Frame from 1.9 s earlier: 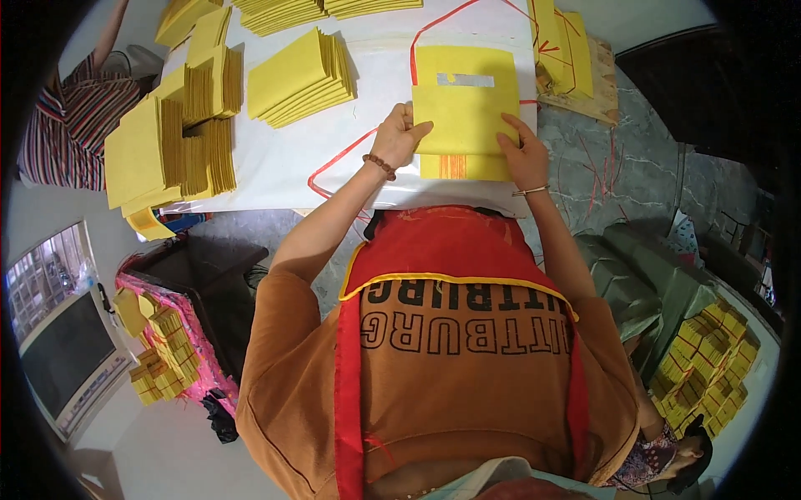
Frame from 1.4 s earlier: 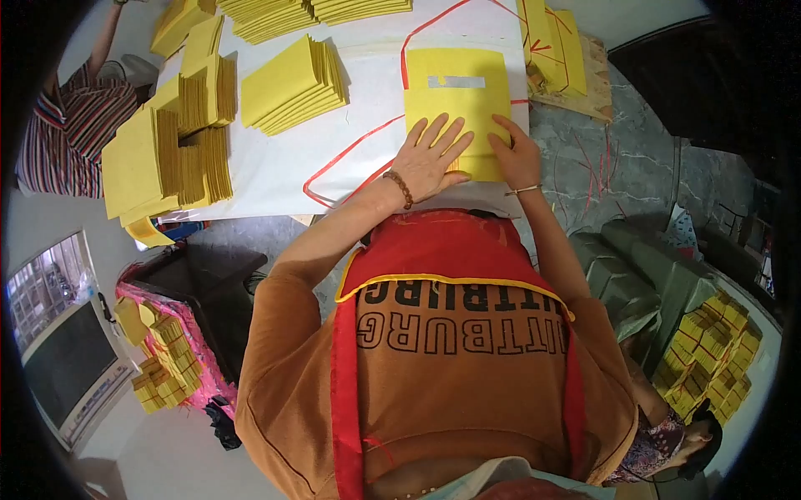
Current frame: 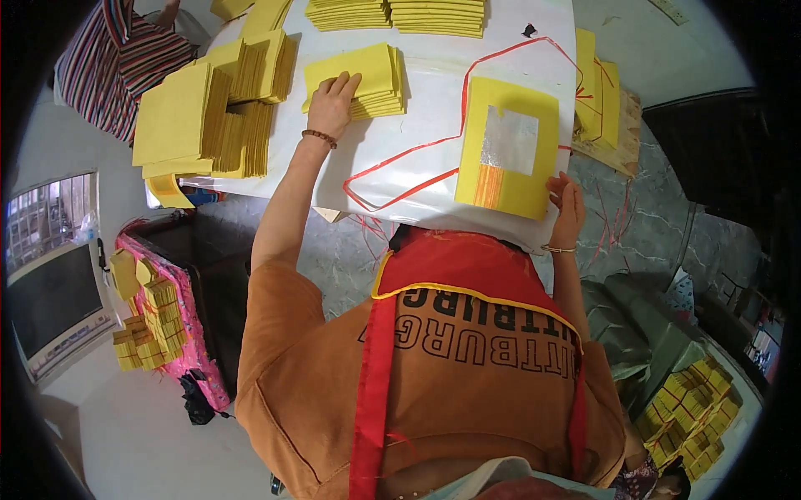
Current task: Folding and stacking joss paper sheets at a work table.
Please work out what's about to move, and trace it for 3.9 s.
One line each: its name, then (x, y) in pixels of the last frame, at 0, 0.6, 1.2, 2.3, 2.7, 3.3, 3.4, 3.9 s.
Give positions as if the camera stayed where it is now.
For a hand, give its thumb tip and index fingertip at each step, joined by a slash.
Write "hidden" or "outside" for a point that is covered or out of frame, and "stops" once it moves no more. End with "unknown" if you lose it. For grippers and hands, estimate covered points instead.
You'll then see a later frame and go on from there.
yellow joss paper packet with silver foil: (507, 146) (507, 146) (506, 146) (507, 142) (510, 141) (503, 164) (510, 156) (505, 144)
left hand: (342, 100)/(356, 75) (344, 110)/(353, 70) (479, 209)/(496, 180) (478, 175)/(476, 175) (478, 184)/(488, 160) (465, 176)/(468, 172) (471, 162)/(463, 161) (471, 134)/(464, 140)
right hand: (569, 184)/(560, 173) (538, 189)/(540, 176) (539, 181)/(539, 174) (554, 183)/(541, 175) (533, 188)/(536, 174) (530, 206)/(528, 189) (531, 193)/(532, 177) (532, 166)/(543, 146)

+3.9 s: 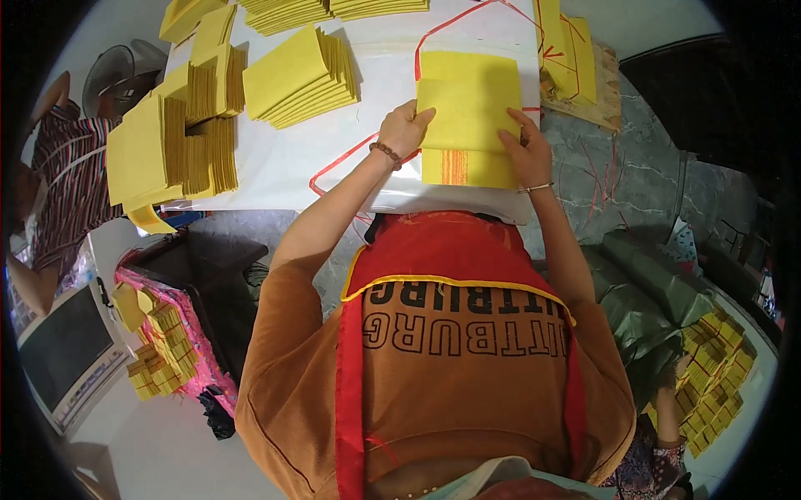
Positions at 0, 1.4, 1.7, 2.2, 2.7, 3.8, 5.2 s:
yellow joss paper packet with silver foil: (469, 115) (472, 119) (471, 121) (277, 53) (312, 68) hidden hidden
left hand: (430, 111)/(426, 118) (472, 154)/(479, 123) (469, 145)/(480, 118) (273, 74)/(274, 50) (296, 94)/(269, 78) (294, 99)/(261, 67) (293, 99)/(255, 62)
right hand: (499, 134)/(509, 112) (472, 161)/(489, 124) (527, 128)/(515, 113) (450, 89)/(438, 82) (328, 65)/(341, 63) (349, 88)/(375, 25) (394, 41)/(378, 33)

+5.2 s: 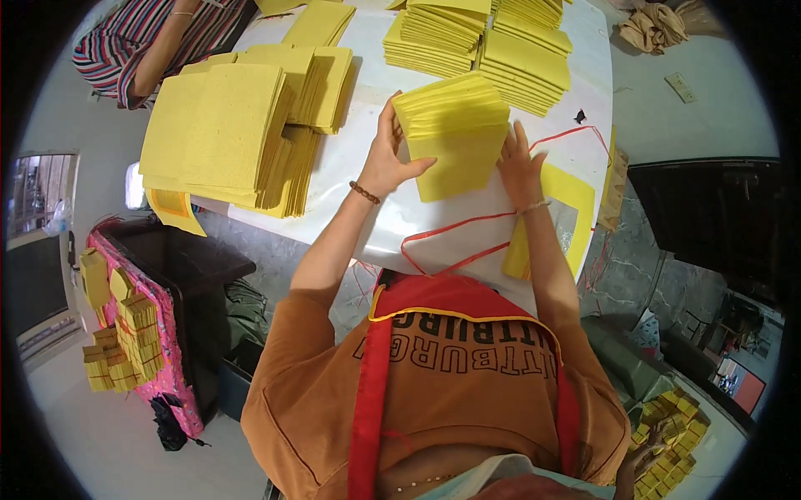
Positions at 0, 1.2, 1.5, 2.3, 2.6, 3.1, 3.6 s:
stack of folded yellow joss paper: (453, 134) (482, 146) (513, 171) (525, 189) (528, 193) (515, 189) (511, 184)
left hand: (434, 160)/(394, 94) (461, 146)/(444, 118) (477, 156)/(480, 132) (500, 185)/(490, 136) (504, 190)/(492, 138) (495, 190)/(501, 130) (489, 185)/(494, 158)
right hand: (528, 144)/(505, 122) (503, 154)/(488, 134) unknown

